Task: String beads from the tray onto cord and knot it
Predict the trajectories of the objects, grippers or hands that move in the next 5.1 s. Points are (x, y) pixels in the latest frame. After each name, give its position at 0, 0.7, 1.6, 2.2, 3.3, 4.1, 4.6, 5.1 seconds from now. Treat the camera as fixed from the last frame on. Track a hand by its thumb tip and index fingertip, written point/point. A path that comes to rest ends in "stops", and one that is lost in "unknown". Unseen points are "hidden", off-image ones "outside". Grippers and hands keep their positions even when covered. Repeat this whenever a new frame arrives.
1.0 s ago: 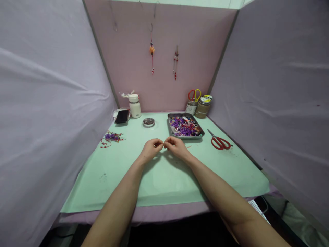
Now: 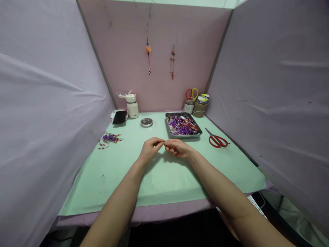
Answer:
left hand: (164, 142)/(165, 143) (163, 143)/(163, 143) (165, 144)/(164, 144) (163, 142)/(163, 142) (162, 143)/(163, 143) (162, 141)/(161, 141) (161, 140)/(160, 141) (160, 139)/(158, 139)

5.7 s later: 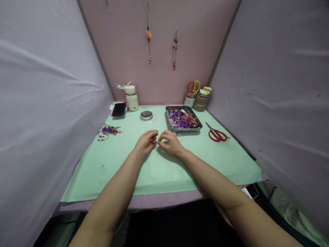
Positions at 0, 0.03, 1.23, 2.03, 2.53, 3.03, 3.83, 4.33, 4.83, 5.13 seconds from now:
thin tan beading cord: (157, 140) (157, 140) (159, 139) (158, 143) (160, 144) (164, 144) (169, 152) (162, 150) stops
left hand: (158, 131)/(156, 131) (158, 131)/(156, 131) (152, 131)/(151, 131) (157, 131)/(156, 131) (160, 133)/(161, 133) (162, 137)/(165, 136) (166, 142)/(167, 142) (162, 135)/(163, 135) stops
right hand: (158, 141)/(159, 142) (158, 142)/(159, 143) (164, 145)/(163, 143) (160, 137)/(164, 140) (160, 137)/(164, 138) (162, 134)/(161, 133) (187, 116)/(187, 116) (165, 131)/(166, 132) (171, 130)/(170, 127) (175, 128)/(178, 122)

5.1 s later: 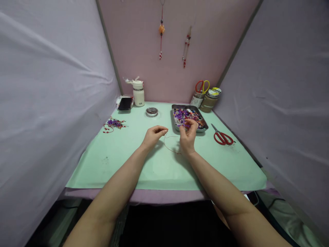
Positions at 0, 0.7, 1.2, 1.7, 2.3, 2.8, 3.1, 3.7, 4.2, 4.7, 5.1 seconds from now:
thin tan beading cord: (167, 145) (168, 138) (167, 136) stops
right hand: (182, 126)/(184, 121) (170, 130)/(170, 129) (169, 131)/(169, 132) (169, 131)/(169, 133) (168, 132)/(168, 129) (168, 131)/(169, 132) (169, 131)/(170, 133) (175, 128)/(176, 129) stops

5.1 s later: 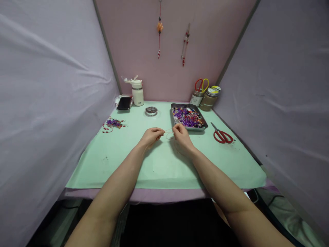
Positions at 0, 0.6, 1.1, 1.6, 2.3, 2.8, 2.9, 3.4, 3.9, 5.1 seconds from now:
right hand: (173, 128)/(175, 129) (169, 133)/(169, 130) (169, 133)/(168, 134) (171, 129)/(171, 131) (169, 130)/(170, 133) (168, 130)/(169, 134) (167, 130)/(169, 134) (168, 131)/(169, 135) (169, 129)/(169, 133) (169, 131)/(170, 132)

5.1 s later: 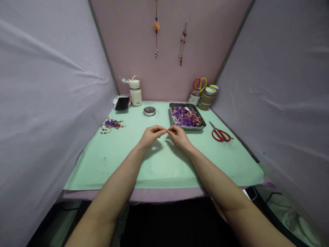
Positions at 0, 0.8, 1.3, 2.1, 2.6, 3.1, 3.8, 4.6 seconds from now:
thin tan beading cord: (167, 132) (161, 135) (158, 138) (159, 137) (161, 137) (161, 137) (161, 141) (165, 146)
left hand: (166, 131)/(166, 131) (164, 131)/(163, 132) (163, 130)/(161, 131) (162, 129)/(160, 130) (161, 129)/(161, 129) (162, 129)/(162, 129) (163, 130)/(164, 131) (167, 134)/(168, 134)
right hand: (168, 131)/(169, 132) (164, 138)/(158, 137) (154, 148)/(153, 152) (158, 143)/(160, 148) (163, 135)/(165, 140) (163, 135)/(165, 140) (164, 131)/(164, 133) (177, 121)/(178, 123)

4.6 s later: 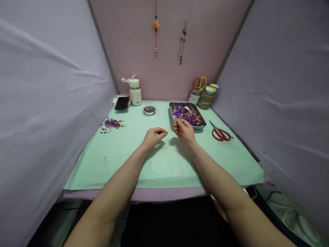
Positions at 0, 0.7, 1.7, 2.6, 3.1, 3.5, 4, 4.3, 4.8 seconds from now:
thin tan beading cord: (166, 145) (167, 143) (164, 142) (166, 137) (165, 135) (164, 136) (163, 136) (163, 136) (165, 133)
left hand: (167, 133)/(168, 134) (168, 134)/(168, 134) (168, 131)/(167, 129) (167, 131)/(167, 129) (166, 130)/(167, 129) (165, 128)/(164, 127) (164, 128)/(164, 128) stops
right hand: (177, 120)/(178, 122) (173, 124)/(175, 125) (169, 125)/(168, 127) (168, 128)/(169, 129) (167, 129)/(167, 132) (167, 129)/(168, 130) (166, 131)/(168, 133) (166, 130)/(166, 128) (166, 131)/(167, 132)

